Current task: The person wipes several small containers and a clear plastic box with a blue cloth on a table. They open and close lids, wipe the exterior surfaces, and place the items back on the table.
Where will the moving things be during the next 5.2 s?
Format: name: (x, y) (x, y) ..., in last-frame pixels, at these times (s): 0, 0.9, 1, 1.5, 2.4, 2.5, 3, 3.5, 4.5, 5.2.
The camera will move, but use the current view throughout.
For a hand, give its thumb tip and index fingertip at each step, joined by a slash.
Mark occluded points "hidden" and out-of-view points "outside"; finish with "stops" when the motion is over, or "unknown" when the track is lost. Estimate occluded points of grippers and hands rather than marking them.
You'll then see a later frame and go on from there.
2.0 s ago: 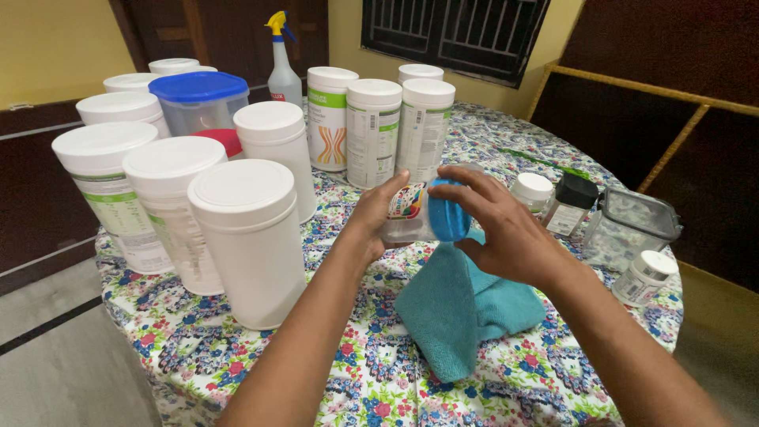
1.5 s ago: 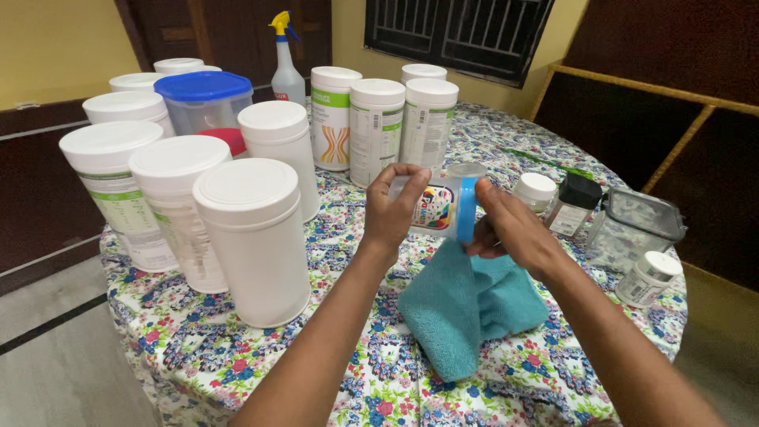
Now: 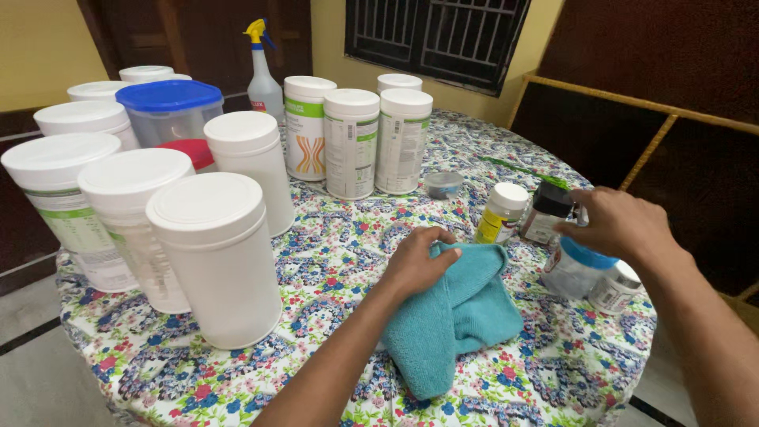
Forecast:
small round clear tub: (444, 184) (427, 176) (427, 175) (552, 144) (611, 203) (617, 208) stops
white canister with green and yellow label: (402, 144) (402, 144) (402, 144) (402, 144) (402, 144) (402, 144) (402, 144) (398, 139) (413, 204) (416, 234)
white screw lid: (406, 100) (406, 100) (406, 100) (406, 100) (406, 100) (406, 100) (406, 100) (401, 94) (368, 207) (373, 242)
left hand: (459, 254)/(451, 242) (403, 260)/(404, 251) (403, 259)/(405, 249) (408, 260)/(408, 251) (406, 258)/(402, 239) (400, 250)/(396, 230) (386, 221)/(379, 197) (380, 211)/(374, 185) (369, 240)/(396, 178) (373, 281)/(385, 209)
right hand: (557, 233)/(572, 197) (443, 184)/(440, 177) (444, 182)/(441, 179) (564, 157)/(568, 143) (546, 180)/(561, 168) (507, 168)/(515, 160) (397, 143)/(445, 115) (377, 144)/(427, 119) (400, 241)/(405, 171) (413, 270)/(404, 200)

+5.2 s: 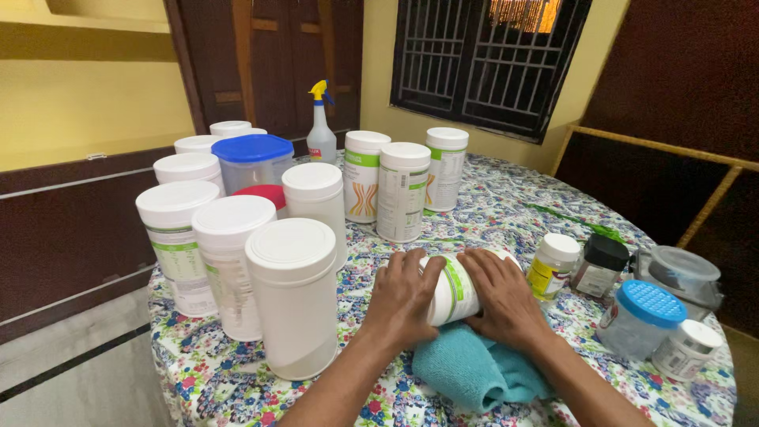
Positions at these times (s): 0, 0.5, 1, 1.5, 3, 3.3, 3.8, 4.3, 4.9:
white canister with green and yellow label: (470, 283) (471, 277) (476, 277) (475, 269) (393, 245) (411, 266) (431, 309) (417, 290) (410, 285)
white screw lid: (432, 291) (423, 288) (418, 293) (389, 273) (358, 291) stops
teal cloth: (477, 368) (477, 368) (477, 368) (477, 368) (491, 353) (523, 332) (469, 289) (490, 325) (496, 335)
left hand: (428, 327)/(443, 260) (419, 258)/(387, 245) (415, 266)/(410, 267) (410, 299)/(383, 242) (417, 246)/(351, 215) (401, 238)/(377, 236) (407, 264)/(441, 269) (389, 254)/(421, 259) (376, 253)/(415, 254)
right hand: (465, 318)/(459, 251) (469, 311)/(471, 252) (474, 311)/(474, 254) (474, 302)/(493, 245) (447, 358)/(456, 337) (500, 278)/(502, 266) (412, 310)/(414, 264) (427, 294)/(426, 261) (438, 284)/(433, 254)

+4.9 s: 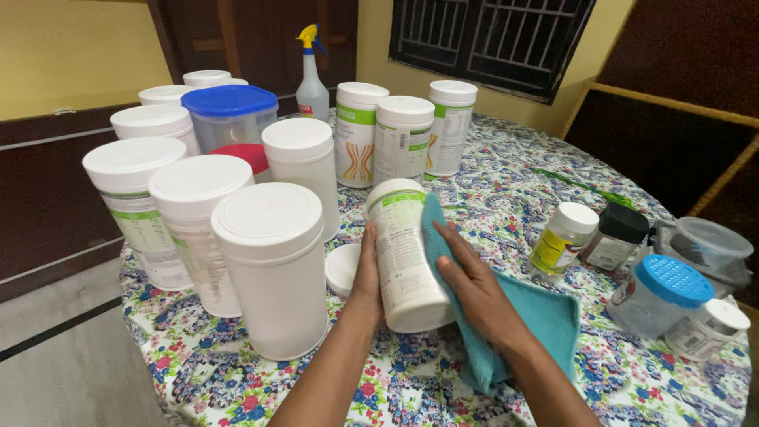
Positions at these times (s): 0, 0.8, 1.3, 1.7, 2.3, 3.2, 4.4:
white canister with green and yellow label: (407, 257) (414, 261) (419, 251) (429, 257) (424, 271) (439, 255) (414, 250)
teal cloth: (496, 308) (481, 301) (489, 298) (481, 277) (480, 285) (491, 272) (467, 288)
left hand: (369, 222)/(412, 222) (390, 226)/(423, 228) (384, 228)/(423, 231) (406, 232)/(440, 239) (413, 238)/(432, 237) (406, 240)/(439, 241) (400, 229)/(430, 233)
right hand: (439, 258)/(433, 224) (434, 286)/(429, 243) (456, 236)/(455, 204) (442, 244)/(442, 205) (424, 272)/(433, 226) (460, 226)/(474, 186) (420, 275)/(432, 219)

